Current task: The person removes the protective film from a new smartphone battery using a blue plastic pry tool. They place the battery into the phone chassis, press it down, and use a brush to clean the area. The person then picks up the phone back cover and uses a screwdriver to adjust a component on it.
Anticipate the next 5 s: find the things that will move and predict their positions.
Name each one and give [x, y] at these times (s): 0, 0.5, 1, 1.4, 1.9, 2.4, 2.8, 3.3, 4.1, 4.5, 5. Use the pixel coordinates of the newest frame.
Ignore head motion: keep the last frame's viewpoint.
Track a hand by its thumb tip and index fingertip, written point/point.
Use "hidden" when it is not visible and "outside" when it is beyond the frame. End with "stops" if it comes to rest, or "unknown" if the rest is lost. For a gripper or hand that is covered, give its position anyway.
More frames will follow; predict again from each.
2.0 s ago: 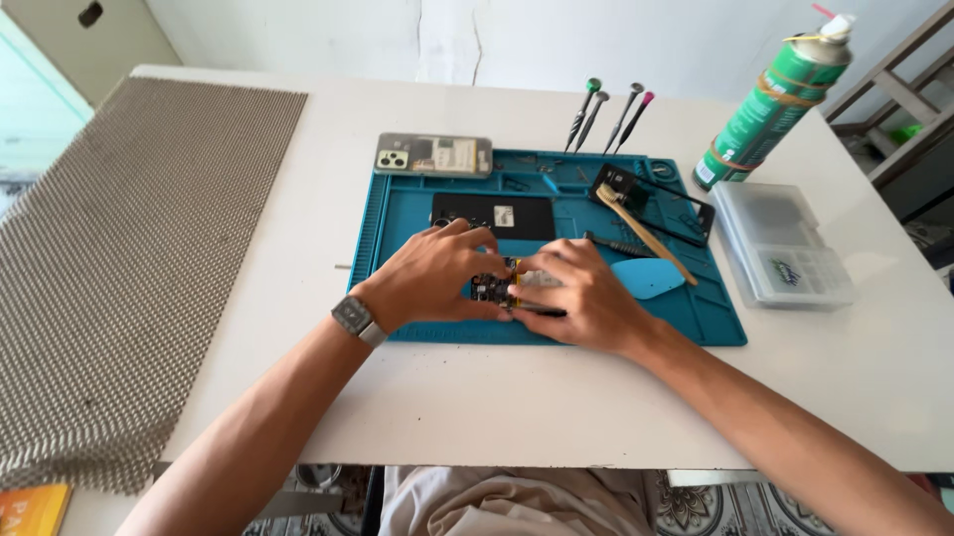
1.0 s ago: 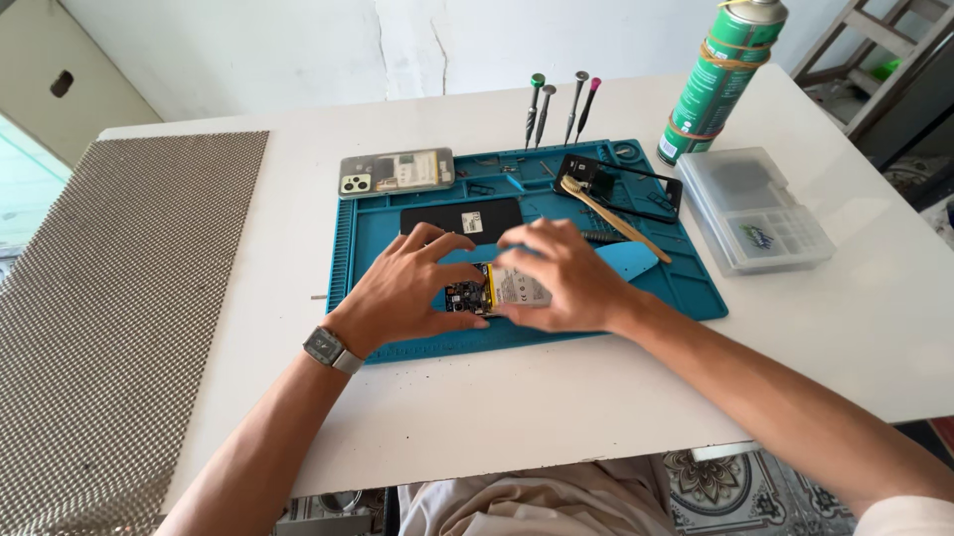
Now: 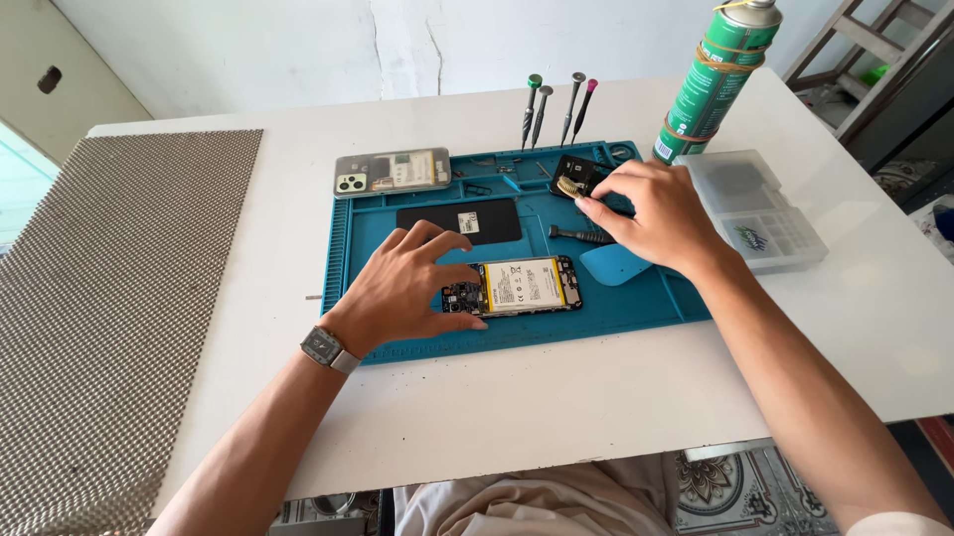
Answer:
wooden toothbrush: [599, 210] [608, 219] [601, 223] [594, 217] [584, 206] [590, 211] [599, 220] [597, 219] [540, 274] [554, 266] [552, 279]
left hand: [484, 333]/[470, 282] [488, 330]/[470, 284] [489, 333]/[472, 283] [486, 331]/[468, 292] [487, 332]/[474, 289] [489, 331]/[474, 284] [487, 331]/[476, 264] [488, 335]/[469, 279] [503, 367]/[496, 325] [506, 365]/[483, 328] [498, 348]/[448, 319]
right hand: [584, 207]/[600, 201] [569, 231]/[585, 220] [573, 240]/[585, 231] [570, 243]/[582, 232] [573, 244]/[584, 234] [578, 237]/[583, 228] [593, 222]/[598, 216] [602, 218]/[604, 213] [547, 275]/[533, 270] [561, 273]/[555, 265] [564, 288]/[555, 279]

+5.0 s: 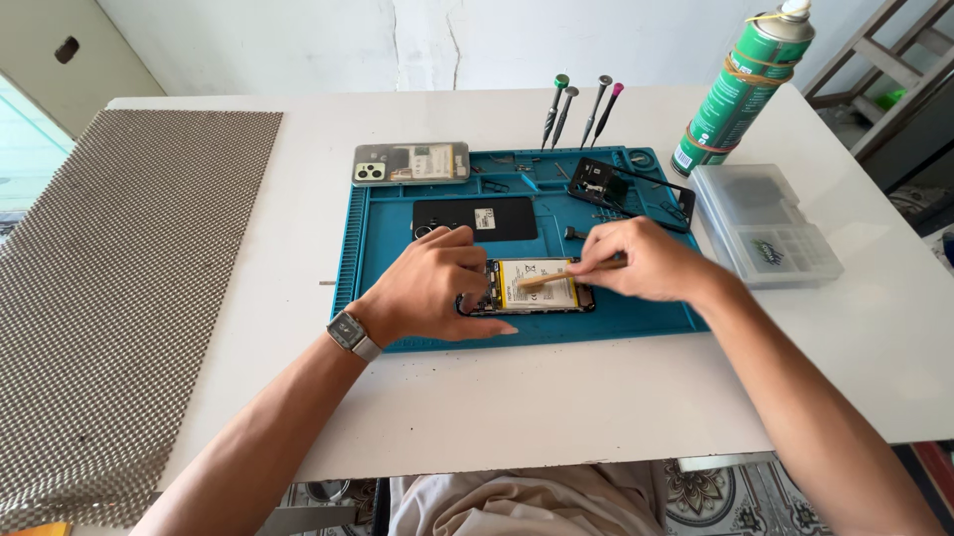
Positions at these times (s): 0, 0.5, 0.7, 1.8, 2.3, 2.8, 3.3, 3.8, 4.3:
wooden toothbrush: [581, 271] [566, 265] [567, 263] [569, 255] [558, 257] [529, 260] [545, 260] [543, 258] [535, 267]
left hand: [510, 340]/[461, 308] [502, 345]/[484, 294] [500, 347]/[484, 295] [492, 353]/[483, 294] [473, 335]/[460, 261] [473, 333]/[455, 260] [466, 334]/[458, 251] [462, 336]/[455, 257] [460, 336]/[453, 258]
right hand: [578, 284]/[569, 274] [561, 279]/[552, 271] [563, 274]/[556, 267] [558, 261]/[559, 248] [552, 268]/[543, 254] [528, 266]/[516, 254] [536, 265]/[528, 255] [537, 262]/[524, 250] [533, 275]/[520, 264]

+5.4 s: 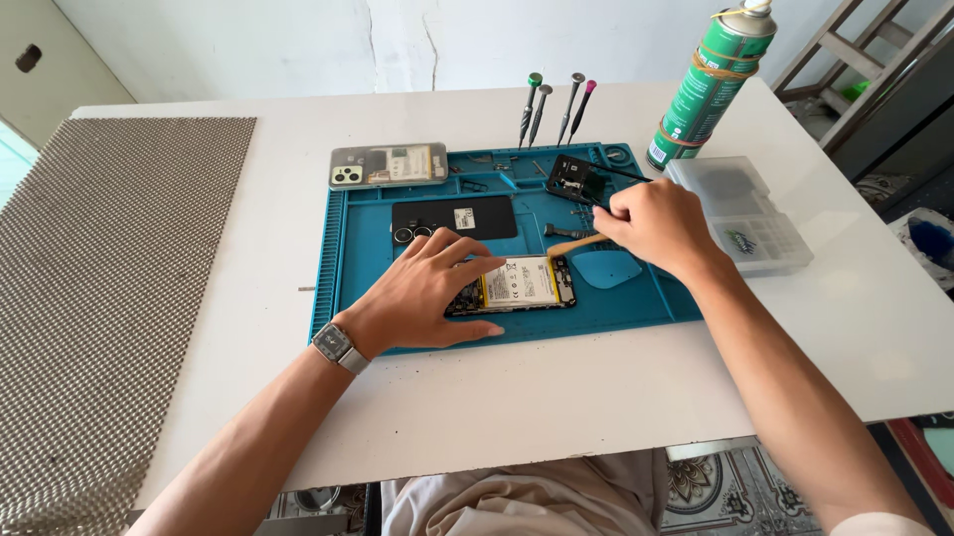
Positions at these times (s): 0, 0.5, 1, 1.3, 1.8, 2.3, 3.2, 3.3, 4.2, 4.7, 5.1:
open phone chassis with battery: [504, 284] [504, 284] [506, 281] [507, 281] [506, 280] [507, 281] [505, 280] [506, 281] [486, 293] stops
wooden toothbrush: [599, 238] [592, 242] [574, 238] [563, 246] [582, 238] [589, 239] [586, 253] [589, 249] [607, 246] [604, 244] [582, 260]
blue plastic pry tool: [607, 268] [607, 268] [607, 268] [607, 268] [607, 268] [607, 268] [607, 268] [607, 268] [605, 267] [589, 261] [548, 242]
left hand: [497, 335]/[498, 262] [495, 319]/[492, 251] [493, 324]/[487, 260] [491, 325]/[488, 262] [487, 320]/[490, 268] [488, 320]/[484, 278] [488, 319]/[480, 282] [491, 322]/[483, 280] [494, 321]/[483, 270] outside [565, 399]/[606, 338]
right hand: [595, 217]/[630, 237] [590, 221]/[615, 243] [568, 211]/[597, 240] [559, 216]/[589, 243] [574, 213]/[613, 237] [586, 211]/[624, 233] [581, 225]/[623, 241] [583, 220]/[622, 241] [601, 298]/[606, 253] [597, 292]/[612, 252] [551, 272]/[565, 257]

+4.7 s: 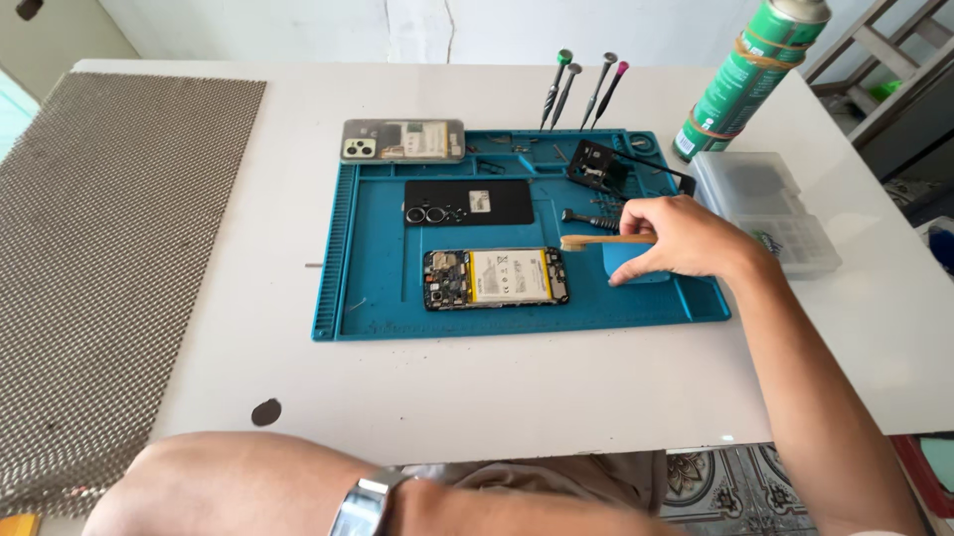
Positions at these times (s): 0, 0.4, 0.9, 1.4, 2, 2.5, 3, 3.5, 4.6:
open phone chassis with battery: [495, 278] [495, 278] [498, 288] [497, 287] [524, 272] stops
wooden toothbrush: [626, 238] [610, 252] [610, 220] [606, 218] [608, 216] [594, 243] [626, 216] [618, 234] [599, 243]
blue plastic pry tool: [632, 261] [591, 243] [607, 237] [597, 234] [590, 238] [587, 265] [615, 244] [616, 252] hidden
left hand: outside [593, 405]/[640, 343] [492, 326]/[512, 232] [490, 324]/[515, 238] [520, 307]/[533, 230] [525, 304]/[533, 223] [497, 314]/[491, 247] [498, 312]/[498, 238] [436, 245]/[410, 176]
right hand: [615, 287]/[633, 246] [571, 264]/[585, 249] [587, 222]/[601, 234] [580, 220]/[588, 232] [578, 217]/[591, 241] [565, 248]/[595, 263] [593, 228]/[623, 235] [597, 241]/[609, 224] [562, 250]/[568, 226]

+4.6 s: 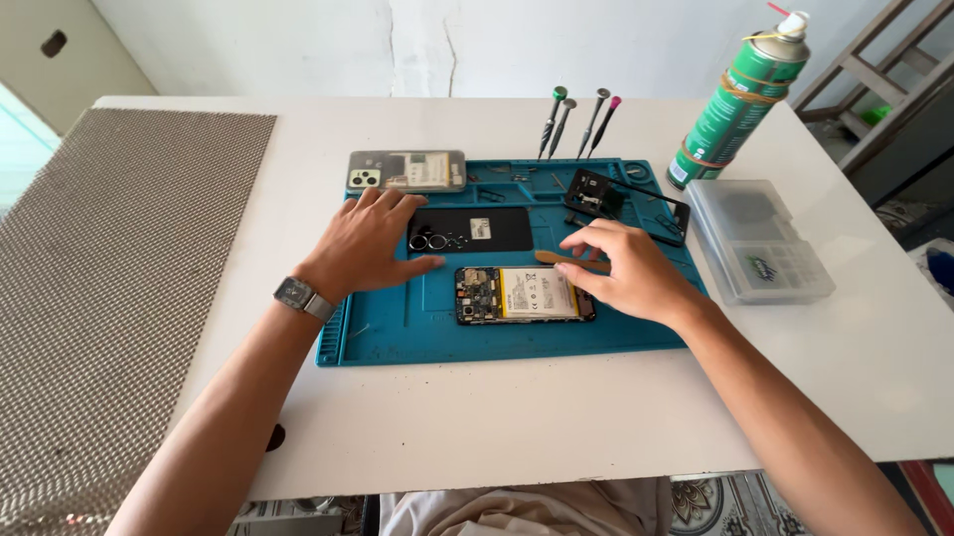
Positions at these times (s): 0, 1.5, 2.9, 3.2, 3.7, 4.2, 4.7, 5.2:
wooden toothbrush: [592, 265] [621, 280] stops
black screwdriver: [578, 223] [595, 237] [461, 213] [472, 232] [470, 244] [494, 231] [474, 245] [476, 250]
left hand: [440, 268]/[415, 203] [438, 264]/[429, 214] [443, 261]/[430, 211] [442, 261]/[428, 214] [443, 259]/[430, 218] [443, 264]/[438, 219] [453, 262]/[449, 250] [439, 245]/[435, 242]
right hand: [561, 272]/[566, 249] [580, 240]/[589, 228] [479, 214]/[471, 208] [496, 231]/[490, 222] [491, 250]/[487, 238] [510, 241]/[502, 227] [490, 254]/[482, 242] [493, 259]/[486, 245]

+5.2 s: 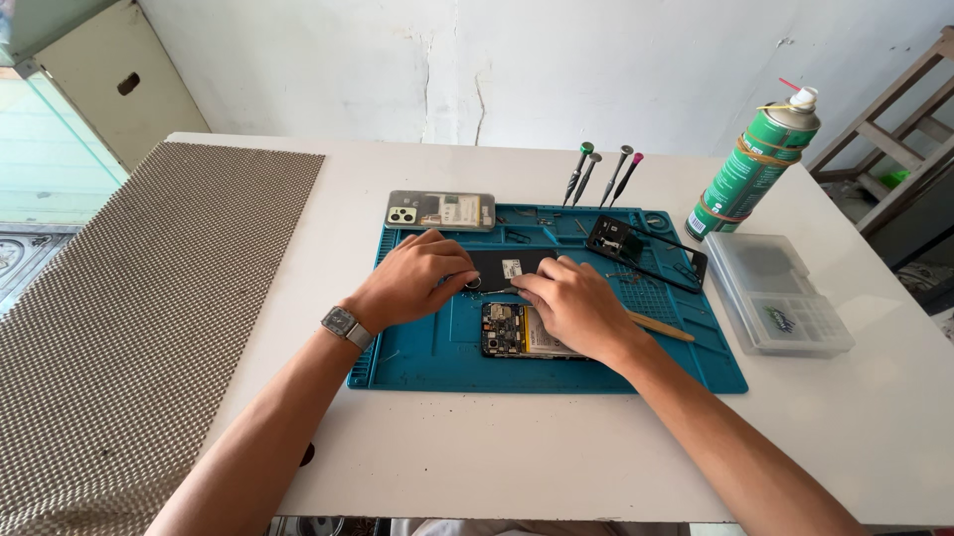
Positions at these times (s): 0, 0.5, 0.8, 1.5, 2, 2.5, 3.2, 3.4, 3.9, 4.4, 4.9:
black screwdriver: [516, 290] [510, 292] [521, 282] [565, 271] [592, 250] [589, 275] [681, 253] [681, 252] [686, 254] [642, 285] [622, 297]
black phone back cover: [501, 270] [502, 268] [501, 269] [502, 267] [535, 233] [525, 257] [524, 253] [526, 253] [526, 254] [542, 251] [542, 251]
black phone midframe: [647, 253] [647, 253] [647, 253] [647, 253] [647, 253] [647, 253] [652, 248] [654, 249] [649, 241] [586, 277] [570, 287]
left hand: [472, 282]/[468, 279] [479, 306]/[479, 289] [478, 300]/[473, 292] [455, 248]/[441, 278] [466, 244]/[463, 217] [474, 284]/[473, 270] [481, 288]/[474, 264] [481, 289]/[475, 263] [483, 289]/[475, 264] [526, 312]/[509, 220] [523, 326]/[504, 235]
right hand: [522, 298]/[516, 285] [518, 301]/[510, 286] [535, 289]/[531, 277] [548, 277]/[561, 281] [571, 254]/[585, 253] [588, 264]/[571, 244] [654, 288]/[691, 242] [653, 284]/[695, 229] [648, 281]/[682, 233] [602, 325]/[616, 263] [578, 334]/[602, 258]

